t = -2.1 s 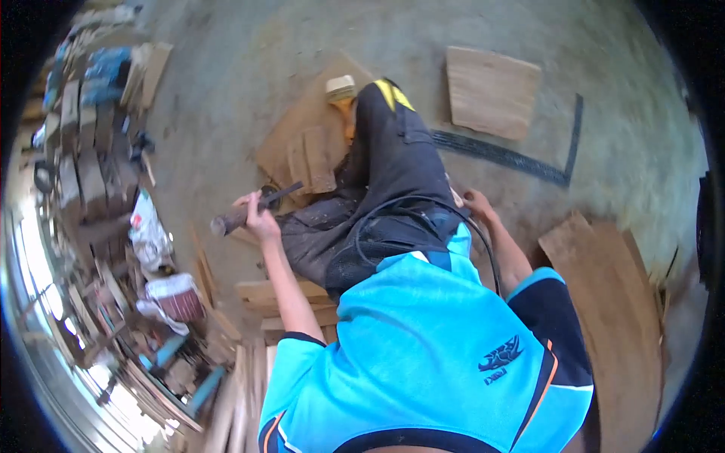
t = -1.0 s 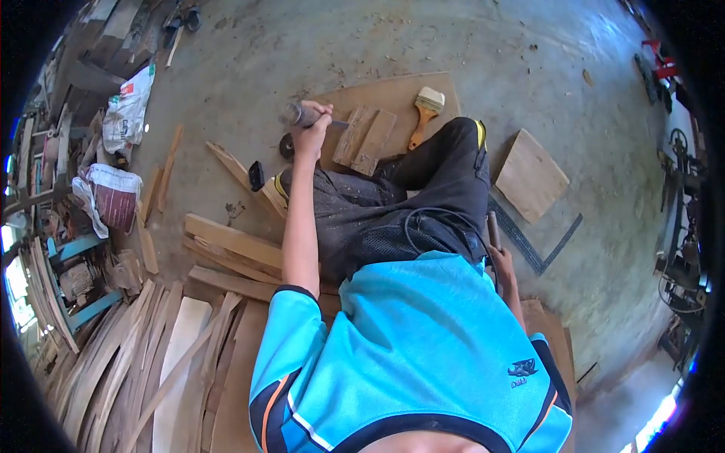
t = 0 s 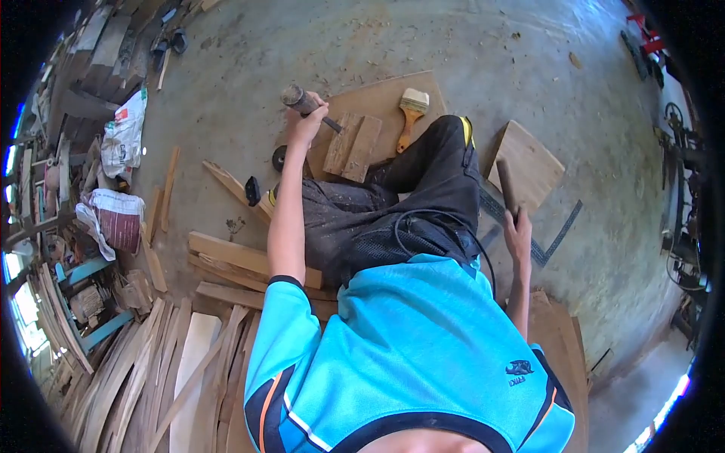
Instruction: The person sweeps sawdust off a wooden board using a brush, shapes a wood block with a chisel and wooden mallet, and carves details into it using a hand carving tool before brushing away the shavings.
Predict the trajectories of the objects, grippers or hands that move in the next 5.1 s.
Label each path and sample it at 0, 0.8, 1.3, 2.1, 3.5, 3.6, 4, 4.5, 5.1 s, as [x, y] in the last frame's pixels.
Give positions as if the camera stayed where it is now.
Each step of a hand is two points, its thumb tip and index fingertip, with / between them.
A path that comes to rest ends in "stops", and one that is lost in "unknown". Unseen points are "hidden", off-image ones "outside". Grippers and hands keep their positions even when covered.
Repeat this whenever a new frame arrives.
chisel with round wooden handle: [314, 111] [308, 106] [306, 105] [297, 94] [316, 111] [320, 110] [330, 103] [330, 105] [317, 111]
cylindrical wooden mallet: [510, 196] [209, 24] [259, 55] [430, 127] [469, 155] [469, 155] [387, 88] [335, 5] [381, 163]
left hand: [324, 108]/[317, 103] [321, 107]/[314, 103] [317, 100]/[312, 99] [306, 90]/[300, 86] [326, 111]/[318, 98] [331, 110]/[323, 97] [339, 105]/[335, 97] [343, 112]/[336, 105] [328, 111]/[327, 109]
right hand: [505, 210]/[509, 210] [252, 63]/[273, 43] [270, 65]/[294, 52] [435, 140]/[452, 146] [472, 168]/[475, 182] [471, 169]/[473, 180] [407, 109]/[420, 108] [334, 46]/[352, 56] [385, 169]/[397, 166]

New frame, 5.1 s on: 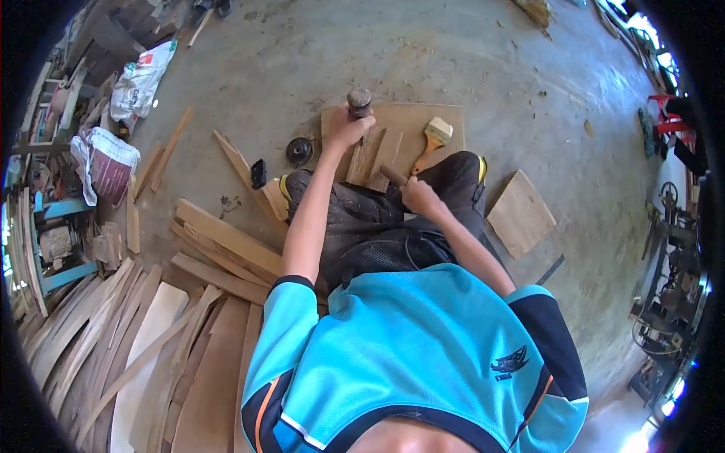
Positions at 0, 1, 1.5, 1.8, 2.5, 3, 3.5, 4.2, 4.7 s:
chisel with round wooden handle: [360, 114] [360, 121] [360, 127] [364, 121] [361, 119] [334, 127] [307, 162] [331, 164] [326, 165]
cylindrical wooden mallet: [400, 180] [400, 182] [401, 182] [406, 163] [468, 33] [399, 181] [397, 190] stops
left hand: [371, 117]/[369, 115] [370, 126]/[366, 123] [370, 128]/[366, 124] [370, 122]/[367, 120] [372, 127]/[368, 123] [342, 124]/[339, 121] [304, 155]/[298, 157] [324, 166]/[310, 165] [309, 165]/[300, 168]
right hand: [402, 187]/[414, 186] [399, 191]/[410, 190] [403, 191]/[412, 191] [412, 171]/[420, 174] [407, 91]/[424, 100] [403, 187]/[414, 194] [400, 198]/[411, 207] [395, 199]/[405, 206] [394, 200]/[403, 205]

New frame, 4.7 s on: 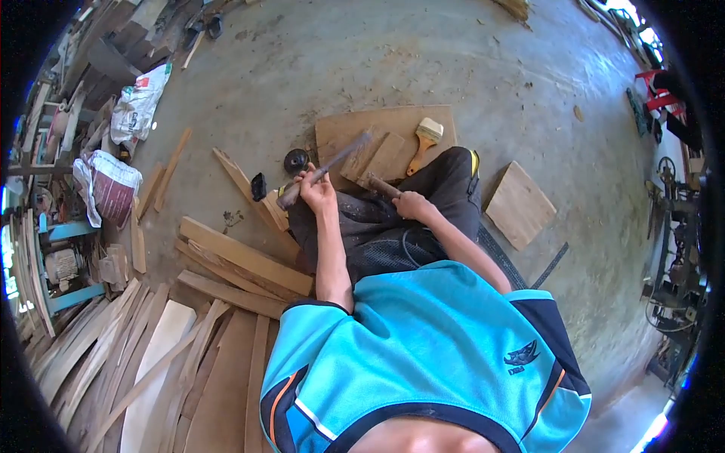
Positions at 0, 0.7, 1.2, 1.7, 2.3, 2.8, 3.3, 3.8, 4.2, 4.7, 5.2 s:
chisel with round wooden handle: [322, 171] [335, 136] [341, 141] [334, 141] [319, 156] [332, 138] [330, 141] [335, 144] [333, 144] [341, 145] [349, 129]
cylindrical wooden mallet: [390, 190] [392, 191] [392, 191] [391, 191] [390, 189] [390, 173] [338, 127] [341, 127] [400, 64] [418, 100] [439, 96]
left hand: [306, 172]/[297, 176] [342, 143]/[336, 130] [348, 148]/[347, 136] [343, 147]/[340, 135] [336, 161]/[332, 151] [342, 145]/[340, 138] [340, 145]/[338, 141] [346, 147]/[345, 143] [342, 150]/[339, 142] [354, 148]/[349, 144] [361, 133]/[356, 130]
right hand: [391, 200]/[401, 205] [393, 198]/[403, 205] [393, 198]/[403, 204] [393, 198]/[403, 204] [393, 198]/[404, 206] [394, 184]/[406, 188] [357, 132]/[381, 135] [359, 142]/[380, 142] [405, 99]/[419, 114] [429, 134]/[440, 147] [450, 133]/[462, 151]

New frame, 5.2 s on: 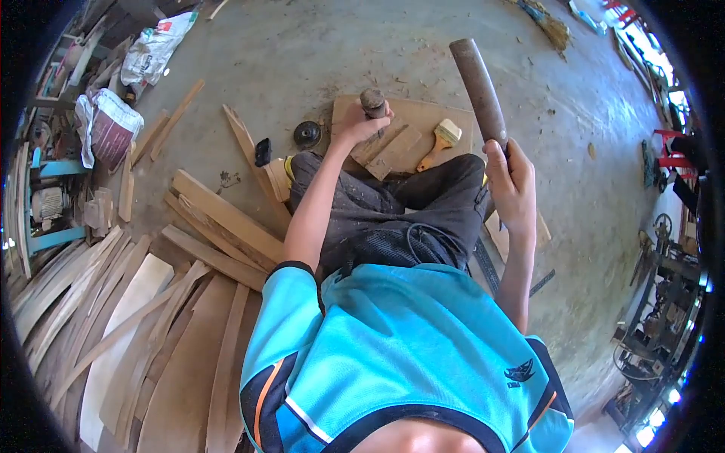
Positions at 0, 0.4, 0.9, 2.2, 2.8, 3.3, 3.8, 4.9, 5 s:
chisel with round wooden handle: [376, 113] [377, 109] [393, 108] [368, 86] [377, 96] [369, 106] [397, 108] stops
cylindrical wooden mallet: [486, 105] [487, 110] [489, 116] [454, 130] [404, 172] [404, 171] [406, 171] [426, 101] [429, 101]
left hand: [387, 119]/[383, 115] [389, 115]/[388, 109] [402, 116]/[402, 111] [381, 92]/[379, 86] [383, 104]/[381, 96] [377, 109]/[374, 105] [405, 118]/[403, 113] stops
right hand: [489, 143]/[493, 163] [492, 145]/[499, 165] [495, 147]/[502, 166] [458, 151]/[458, 169] [404, 182]/[414, 188] [404, 182]/[414, 188] [406, 182]/[413, 189] [448, 122]/[453, 126] [439, 133]/[444, 141]

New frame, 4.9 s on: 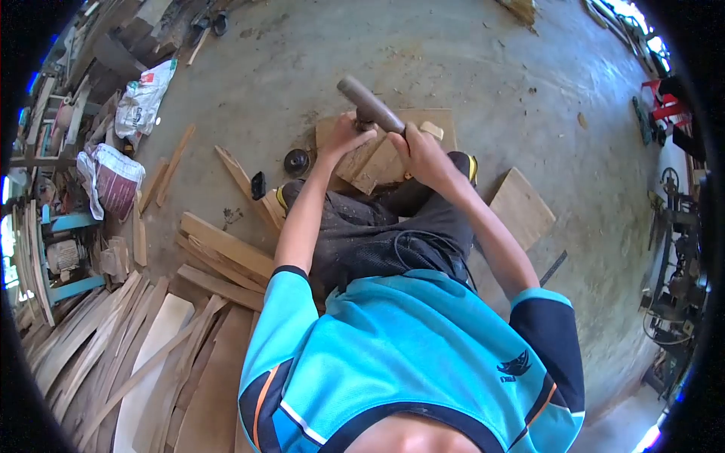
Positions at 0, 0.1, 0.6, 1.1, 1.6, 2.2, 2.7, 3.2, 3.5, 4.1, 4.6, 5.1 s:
chisel with round wooden handle: [365, 125] [364, 121] [319, 123] [339, 134] [320, 122] [316, 152] [344, 132] [362, 134] [375, 143] [366, 142] [369, 133] [342, 126]
cylindrical wooden mallet: [379, 114] [387, 112] [394, 194] [390, 191] [389, 187] [388, 187] [389, 188] [389, 186] [402, 178] [405, 158] [412, 75] [447, 78]
left hand: [372, 131]/[371, 126] [372, 133]/[372, 129] [327, 120]/[321, 116] [354, 140]/[350, 135] [328, 118]/[322, 113] [326, 150]/[317, 146] [357, 139]/[355, 135] [373, 144]/[371, 138] [383, 152]/[383, 139] [375, 146]/[371, 140] [374, 143]/[372, 136] [354, 133]/[352, 128]
right hand: [403, 129]/[413, 131] [401, 141]/[411, 147] [394, 202]/[406, 208] [396, 201]/[409, 208] [393, 196]/[406, 202] [391, 197]/[403, 202] [391, 197]/[403, 202] [392, 196]/[404, 203] [405, 190]/[414, 200] [416, 187]/[429, 187] [417, 134]/[429, 142] [393, 117]/[404, 118]

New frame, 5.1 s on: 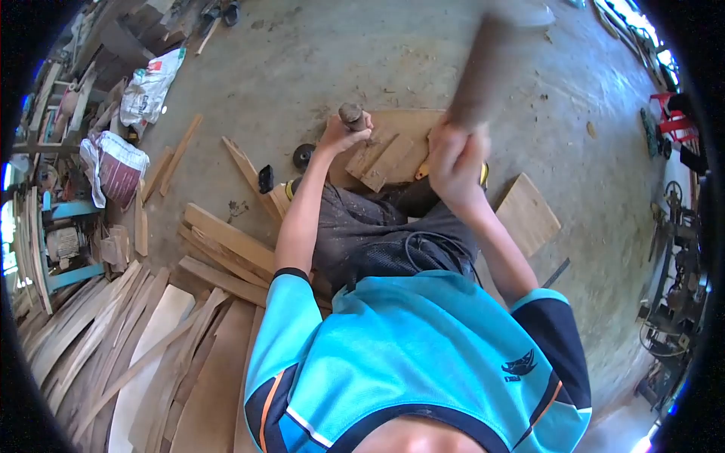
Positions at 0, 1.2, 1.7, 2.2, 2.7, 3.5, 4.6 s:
chisel with round wooden handle: [358, 123] [343, 138] [370, 133] [375, 133] [367, 123] [358, 116] [361, 137]
cylindrical wooden mallet: [476, 85] [471, 147] [455, 148] [399, 127] [391, 60] [397, 184] [398, 183]
left hand: [371, 131]/[368, 126] [358, 143]/[355, 139] [381, 141]/[379, 136] [384, 145]/[381, 136] [376, 137]/[374, 130] [367, 123]/[366, 118] [372, 143]/[369, 139]
right hand: [420, 120]/[429, 122] [475, 172]/[472, 191] [461, 174]/[467, 189] [415, 156]/[429, 157] [397, 109]/[409, 120] [400, 196]/[414, 199] [402, 195]/[413, 200]

